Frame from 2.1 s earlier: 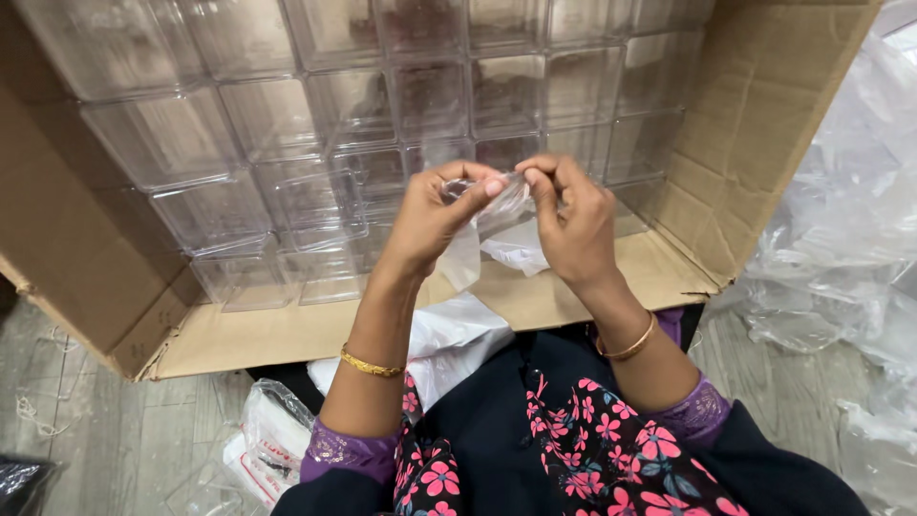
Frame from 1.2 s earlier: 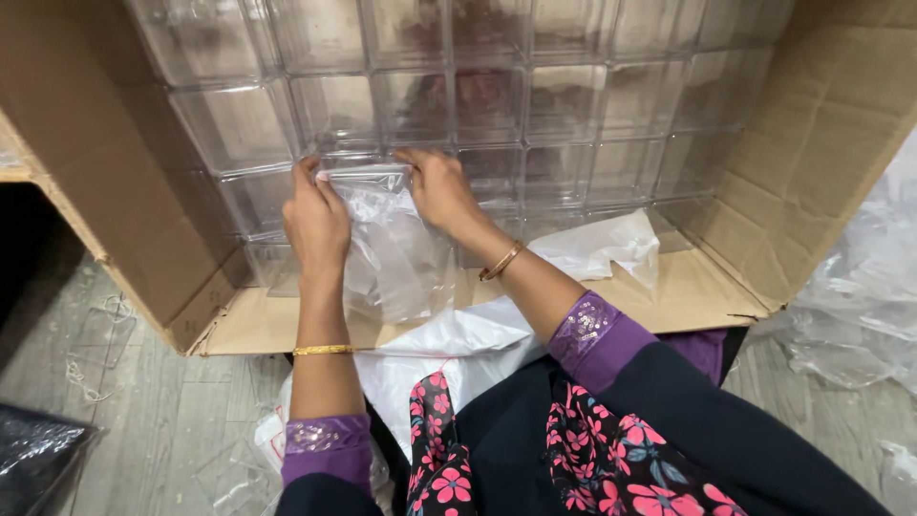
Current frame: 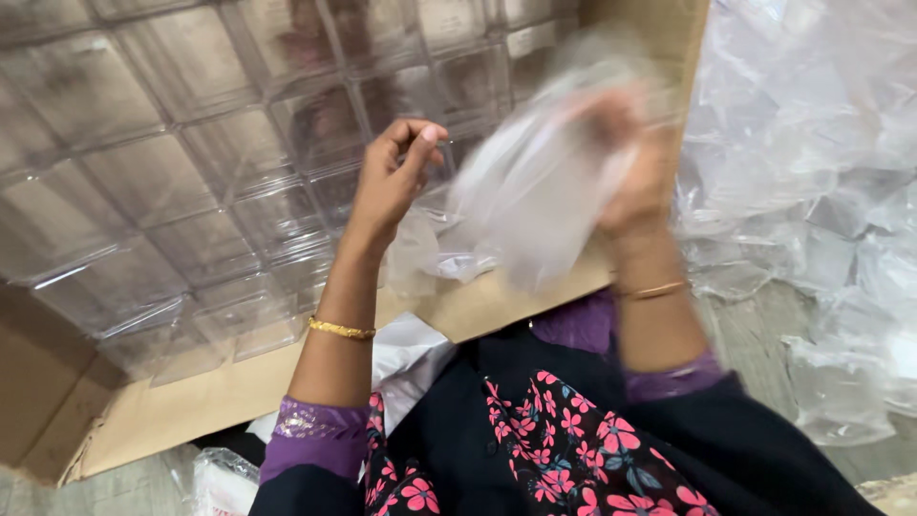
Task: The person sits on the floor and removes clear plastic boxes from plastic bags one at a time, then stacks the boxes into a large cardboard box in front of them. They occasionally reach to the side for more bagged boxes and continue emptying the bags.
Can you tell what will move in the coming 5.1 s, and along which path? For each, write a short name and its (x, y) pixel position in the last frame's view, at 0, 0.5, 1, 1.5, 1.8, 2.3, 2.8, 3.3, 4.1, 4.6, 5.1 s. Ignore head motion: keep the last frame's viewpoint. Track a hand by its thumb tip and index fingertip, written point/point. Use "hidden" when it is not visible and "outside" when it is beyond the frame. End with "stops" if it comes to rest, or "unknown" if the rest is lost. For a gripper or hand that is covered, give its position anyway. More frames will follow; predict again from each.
clear plastic bag: (413, 251) (480, 238) (448, 251) (410, 259) (340, 326) (245, 337) (263, 325) (267, 329) outside hidden outside
clear plastic box: (265, 315) (265, 315) (265, 315) (265, 315) (265, 315) (253, 321) (255, 309) (260, 309) (70, 259) outside outside
left hand: (432, 135)/(439, 140) (488, 192)/(492, 155) (445, 219)/(443, 182) (387, 260)/(385, 235) (269, 345)/(277, 351) (188, 344)/(183, 331) (197, 310)/(192, 304) (204, 337)/(206, 313) outside unknown
right hand: (647, 113)/(602, 108) (802, 64)/(857, 50) (464, 208)/(459, 194) (416, 217)/(406, 222) (375, 280)/(391, 305) (268, 303)/(252, 295) (296, 287)/(258, 270) (294, 293)/(255, 282) (8, 260)/outside unknown

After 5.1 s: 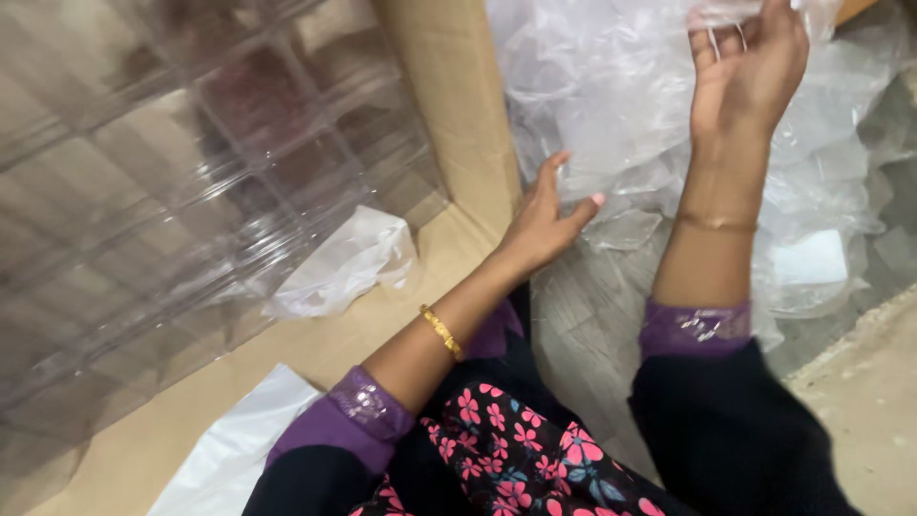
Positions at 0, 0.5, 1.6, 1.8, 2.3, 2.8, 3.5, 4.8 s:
pile of bagged plastic boxes: (645, 100) (623, 80) (634, 52) (620, 51) (633, 26) (619, 30) (576, 28) outside
left hand: (598, 197)/(557, 151) (596, 150)/(521, 140) (620, 78)/(566, 71) (618, 80)/(564, 62) (652, 25)/(575, 8) (629, 33)/(576, 1) (402, 128)/(392, 108) (450, 176)/(441, 162)
right hand: outside (665, 155)/(680, 153) (667, 78)/(698, 83) (649, 88)/(680, 80) (630, 22)/(654, 9) (630, 15)/outside (517, 130)/(522, 111) (311, 41)/(286, 10)

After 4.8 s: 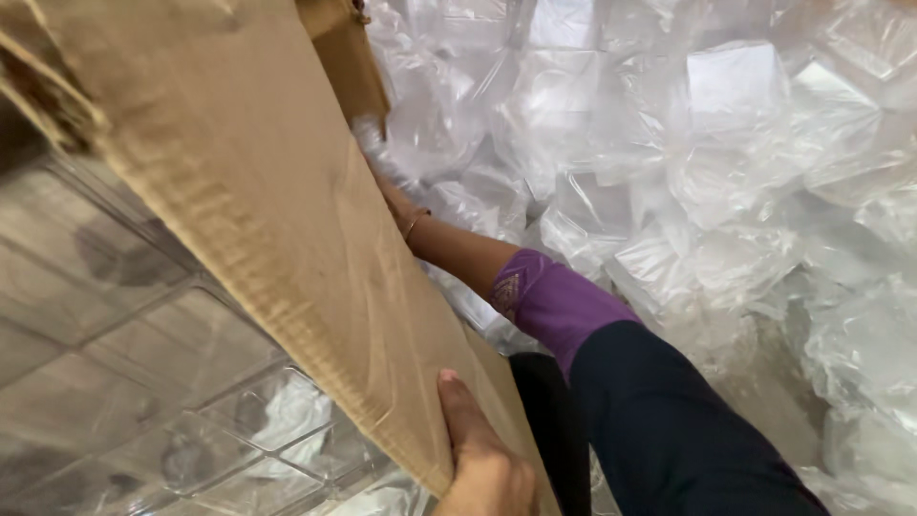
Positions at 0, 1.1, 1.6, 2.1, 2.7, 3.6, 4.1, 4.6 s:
pile of bagged plastic boxes: (630, 143) (583, 143) (592, 155) (607, 162) (611, 140) (737, 500) stops
left hand: (500, 511)/(489, 465) (492, 453)/(475, 424) (491, 431)/(473, 407) (484, 454)/(469, 418) (524, 461)/(506, 429) (539, 427)/(557, 374) outside outside
right hand: (357, 222)/(334, 194) (369, 264)/(341, 263) (437, 216)/(429, 208) (418, 200)/(411, 176) (437, 207)/(428, 184) (491, 152)/(486, 134) (530, 381)/(577, 298) (596, 254)/(642, 230)

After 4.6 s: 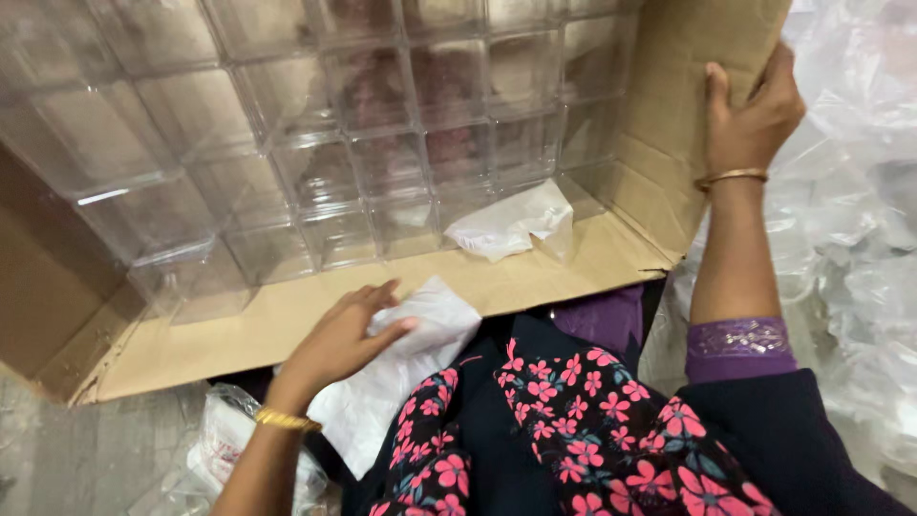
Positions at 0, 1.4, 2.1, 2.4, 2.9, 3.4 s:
crumpled translucent plastic bag: (516, 225) (453, 209) (428, 254) (450, 281) (462, 245) (469, 242)
left hand: (406, 323)/(390, 283) (400, 185)/(414, 191) (424, 220)/(424, 203) (432, 221)/(436, 208) (432, 152)/(439, 142) (432, 142)/(452, 153)
right hand: (718, 71)/(757, 57) (472, 191)/(472, 184) (444, 308)/(430, 294) (457, 197)/(456, 189) (470, 153)/(464, 142) (486, 138)/(478, 135)

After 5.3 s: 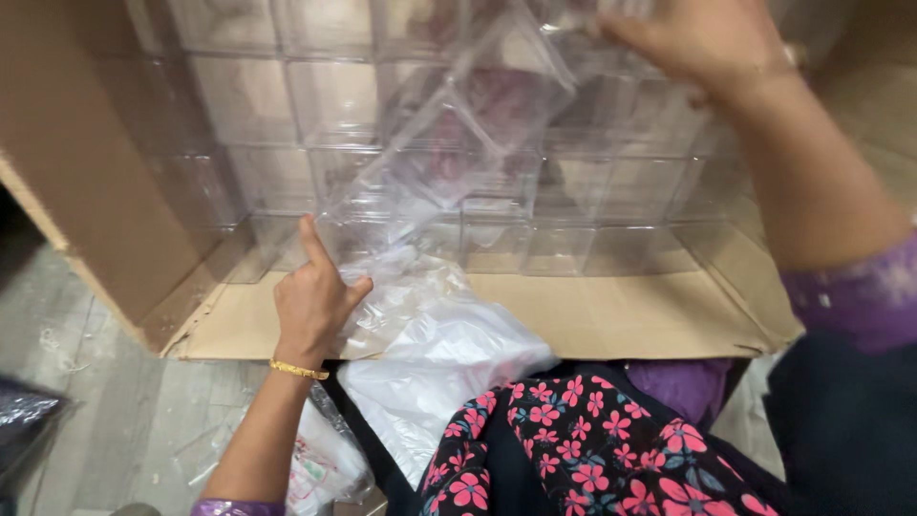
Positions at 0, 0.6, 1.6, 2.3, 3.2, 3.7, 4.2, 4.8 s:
crumpled translucent plastic bag: (394, 294) (406, 278) (314, 219) (428, 241) (431, 228) (462, 281) (458, 289) (463, 301)
clear plastic box: hidden (568, 227) (514, 247) (473, 170) (394, 188) (468, 229) (490, 234) (503, 237)
clear plastic lid: hidden hidden (505, 294) (505, 294) (538, 296) (539, 243) (553, 242) (556, 244)
clear plastic box: hidden (496, 238) (501, 268) stops
left hand: (369, 281)/(296, 218) (366, 299)/(350, 216) (257, 198)/(255, 192) (418, 156)/(485, 195) (321, 168)/(414, 198) (428, 182)/(490, 233) (472, 187)/(504, 218) (491, 191)/(493, 219)

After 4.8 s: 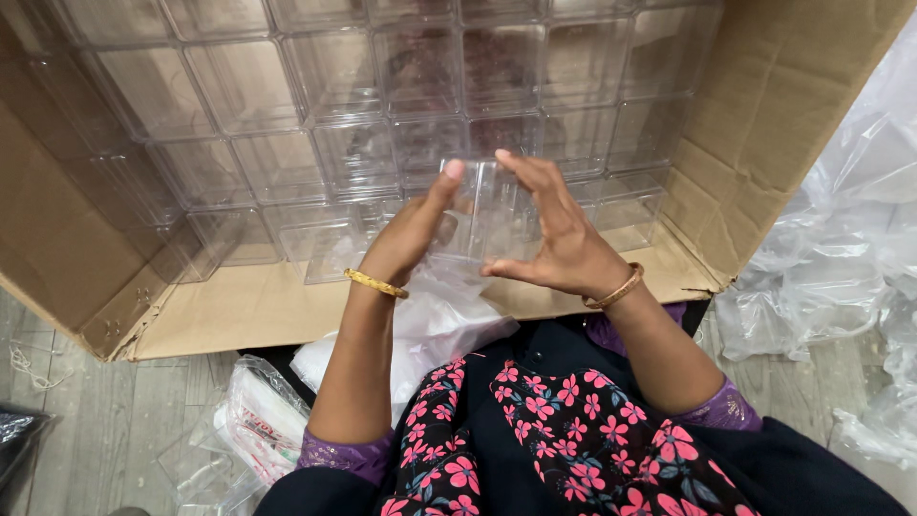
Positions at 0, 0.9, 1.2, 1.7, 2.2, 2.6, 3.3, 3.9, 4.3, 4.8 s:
crumpled translucent plastic bag: (437, 280) (210, 192) (273, 243) (138, 231) (401, 212) (392, 209) (423, 269) (436, 262) (427, 272) (424, 276)
clear plastic box: (466, 212) (505, 231) (520, 226) hidden hidden hidden hidden hidden hidden hidden
clear plastic box: (427, 237) (427, 237) (427, 237) (471, 199) (419, 239) (443, 236) (442, 209) (436, 212) (460, 202) (467, 203)
left hand: (447, 169)/(461, 197) (233, 257)/(236, 249) (331, 253)/(333, 230) (171, 224)/(208, 217) (363, 194)/(437, 213) (412, 191)/(450, 200) (377, 169)/(459, 217) (382, 167)/(465, 214) (420, 161)/(467, 202) (435, 161)/(468, 200)
right hand: (483, 280)/(502, 155) (504, 276)/(468, 218) (464, 247)/(455, 189) (492, 192)/(484, 154) (448, 226)/(430, 176) (455, 267)/(433, 208) (518, 206)/(541, 167) (497, 235)/(495, 167) (492, 267)/(512, 106) (492, 278)/(494, 131)

